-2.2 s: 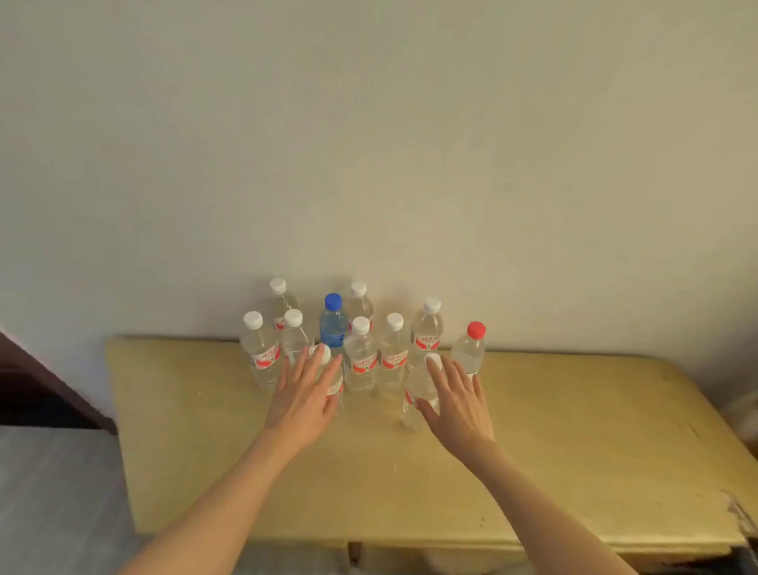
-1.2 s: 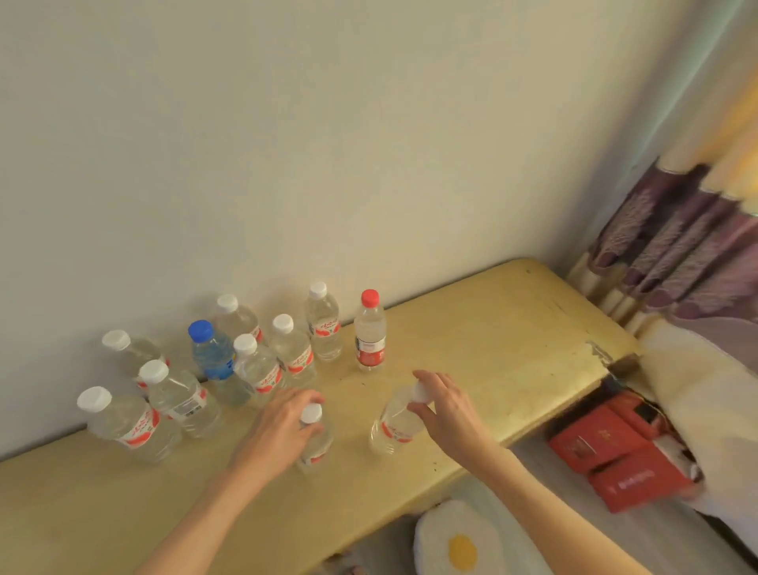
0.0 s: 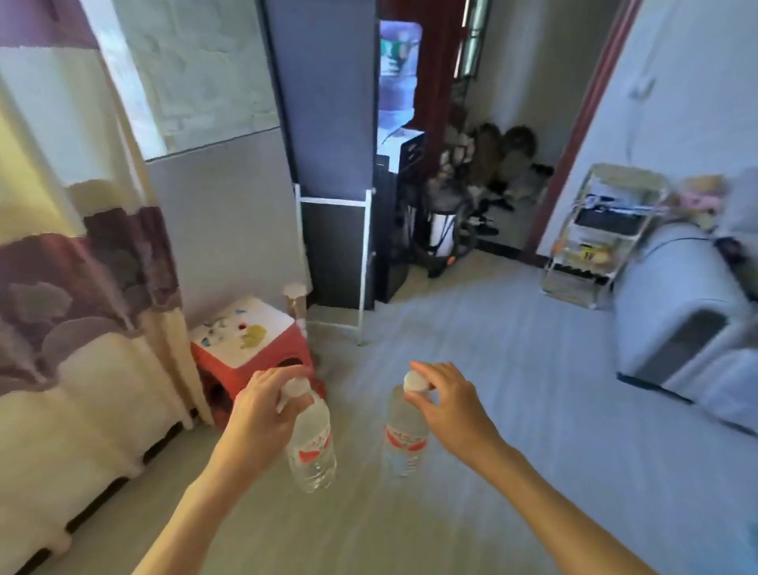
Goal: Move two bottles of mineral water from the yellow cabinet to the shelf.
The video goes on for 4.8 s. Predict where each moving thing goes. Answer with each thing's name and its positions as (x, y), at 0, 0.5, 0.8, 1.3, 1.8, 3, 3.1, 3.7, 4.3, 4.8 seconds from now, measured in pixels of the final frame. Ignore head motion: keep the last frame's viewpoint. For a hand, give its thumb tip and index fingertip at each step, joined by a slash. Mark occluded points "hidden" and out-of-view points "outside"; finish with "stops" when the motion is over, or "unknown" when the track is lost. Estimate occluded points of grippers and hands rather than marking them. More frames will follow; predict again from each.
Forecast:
white-capped water bottle with red label: (309, 439) (510, 275) (566, 232) (584, 186) (615, 159) (624, 126) stops
white-capped water bottle with red label: (406, 429) (571, 294) (611, 251) (613, 199) (640, 165) (635, 132) stops
left hand: (307, 397)/(311, 369) (508, 260)/(515, 247) (564, 222)/(570, 212) (585, 179)/(586, 171) (614, 156)/(615, 150) (620, 126)/(621, 124) (619, 126)/(621, 123) (621, 127)/(624, 124) (619, 127)/(623, 124) (626, 129)/(622, 126)
right hand: (405, 389)/(408, 358) (580, 272)/(583, 260) (614, 233)/(616, 223) (617, 185)/(618, 180) (642, 155)/(643, 150) (637, 130)/(635, 128) (635, 129)/(633, 127) (631, 129)/(630, 127) (633, 129)/(629, 126) (630, 128)/(637, 127)

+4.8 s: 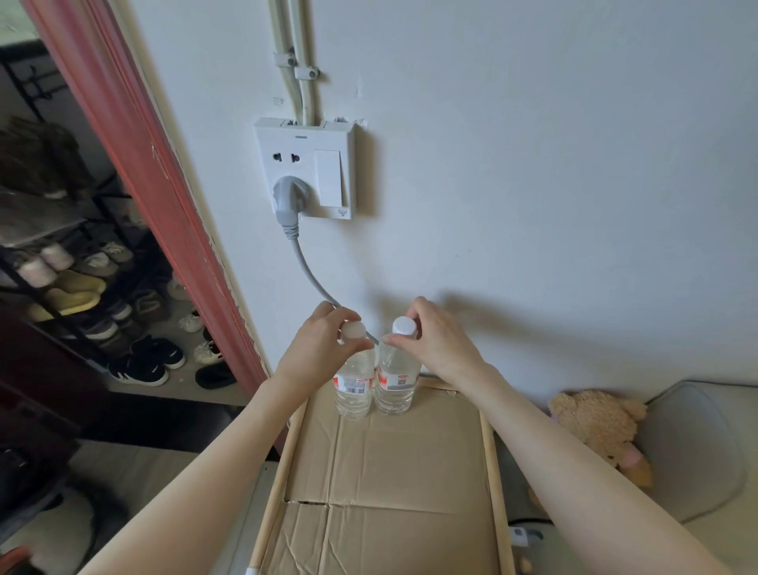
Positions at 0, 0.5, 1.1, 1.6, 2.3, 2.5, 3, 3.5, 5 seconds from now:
white-capped water bottle with red label: (354, 375) (352, 379) (353, 377) (357, 370) (367, 362) (365, 362) (363, 376) hidden hidden
left hand: (370, 341)/(359, 316) (364, 347)/(355, 320) (351, 386)/(333, 342) (356, 404)/(345, 381) (367, 398)/(354, 371) (371, 404)/(347, 367) outside/(253, 550) unknown
right hand: (384, 336)/(407, 320) (391, 342)/(391, 313) (398, 373)/(417, 332) (390, 400)/(406, 380) (398, 401)/(409, 374) (395, 403)/(406, 380) (362, 560)/(356, 488) outside unknown

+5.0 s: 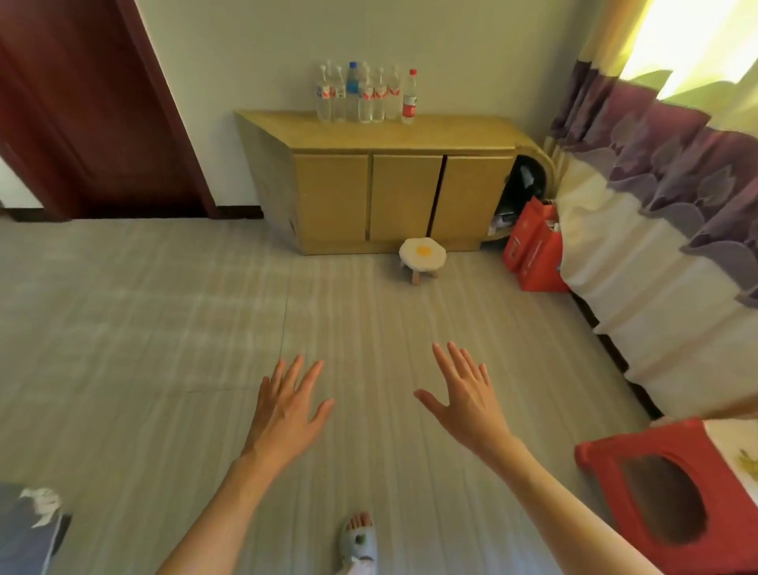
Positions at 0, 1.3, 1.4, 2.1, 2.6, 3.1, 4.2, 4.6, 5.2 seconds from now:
white-capped water bottle with red label: (323, 95) (323, 95) (323, 95) (323, 95) (326, 96) (325, 101) (405, 177) (444, 278) outside
white-capped water bottle with red label: (339, 95) (339, 95) (339, 95) (339, 95) (338, 95) (341, 100) (408, 211) (417, 323) outside
left hand: (331, 396)/(316, 355) (311, 105)/(305, 95) (305, 95)/(302, 85) (320, 75)/(316, 65) (325, 72)/(326, 65) (324, 77)/(325, 71) (406, 145)/(418, 139) (452, 240)/(467, 239) outside
right hand: (416, 387)/(437, 337) (347, 110)/(357, 94) (342, 99)/(352, 85) (340, 72)/(342, 63) (335, 72)/(338, 68) (342, 78)/(344, 73) (410, 173)/(429, 171) (420, 284)/(440, 292) outside

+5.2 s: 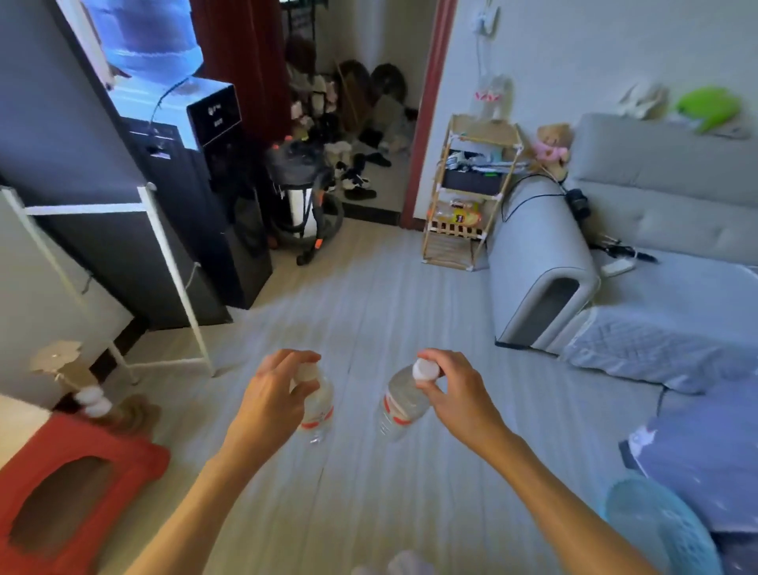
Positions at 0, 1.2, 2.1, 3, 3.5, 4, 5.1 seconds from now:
white-capped water bottle with red label: (314, 405) (431, 151) (475, 98) stops
white-capped water bottle with red label: (404, 401) (467, 160) (503, 103) stops
left hand: (312, 381)/(318, 356) (439, 120)/(443, 114) (482, 70)/(487, 65) (485, 75)/(489, 72) stops
right hand: (418, 379)/(415, 353) (478, 133)/(479, 127) (513, 78)/(512, 72) (512, 79)/(511, 76) (511, 77)/(510, 76) stops

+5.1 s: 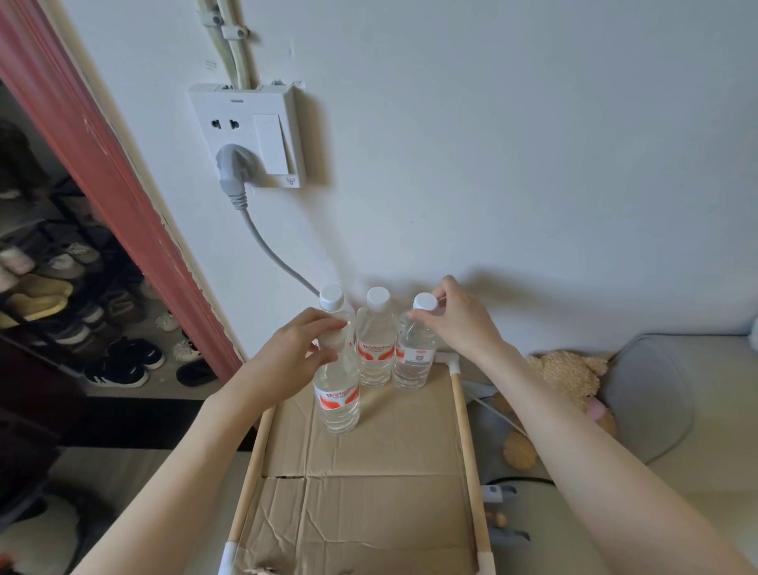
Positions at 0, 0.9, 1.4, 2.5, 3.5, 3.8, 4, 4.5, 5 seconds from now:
white-capped water bottle with red label: (336, 387) (334, 386) (331, 387) (326, 371) stops
left hand: (336, 349)/(348, 320) (334, 352)/(346, 322) (330, 350)/(349, 324) (334, 395)/(327, 361) (317, 336)/(340, 347) (321, 340)/(343, 351) (324, 338)/(344, 352) (318, 339)/(330, 348) (374, 296)/(380, 271)
right hand: (408, 313)/(434, 301) (407, 318)/(421, 301) (407, 320)/(421, 306) (395, 365)/(415, 348) (431, 344)/(419, 356) (435, 342)/(421, 354) (436, 336)/(426, 344) (402, 367)/(417, 343) (413, 361)/(404, 374)

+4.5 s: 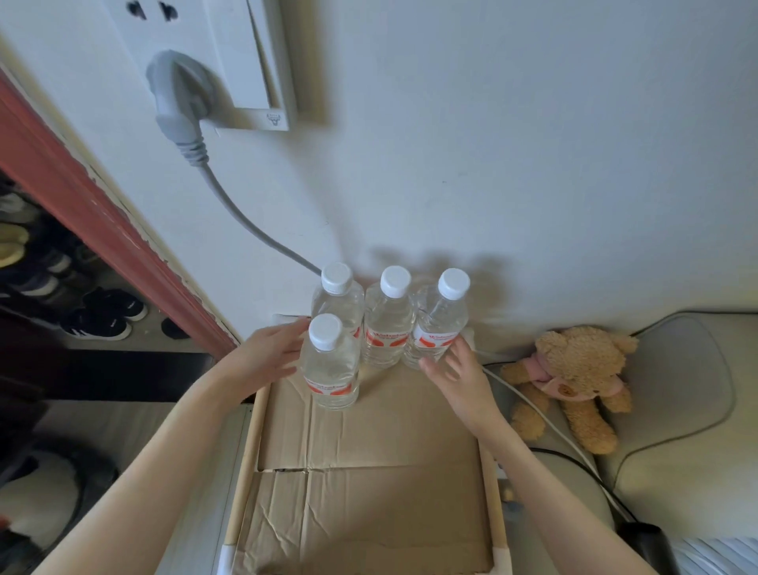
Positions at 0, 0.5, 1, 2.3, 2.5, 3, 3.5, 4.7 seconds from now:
left hand: (316, 324)/(331, 332) (390, 282)/(397, 246) (401, 281)/(408, 261) (354, 382)/(322, 336) (345, 376)/(332, 347) (352, 375)/(324, 343) (355, 380)/(326, 349) unknown
right hand: (417, 356)/(433, 324) (430, 347)/(415, 357) (451, 331)/(402, 338) (419, 333)/(430, 322) (418, 332)/(435, 321) (416, 335)/(436, 317) (412, 362)/(432, 328) unknown

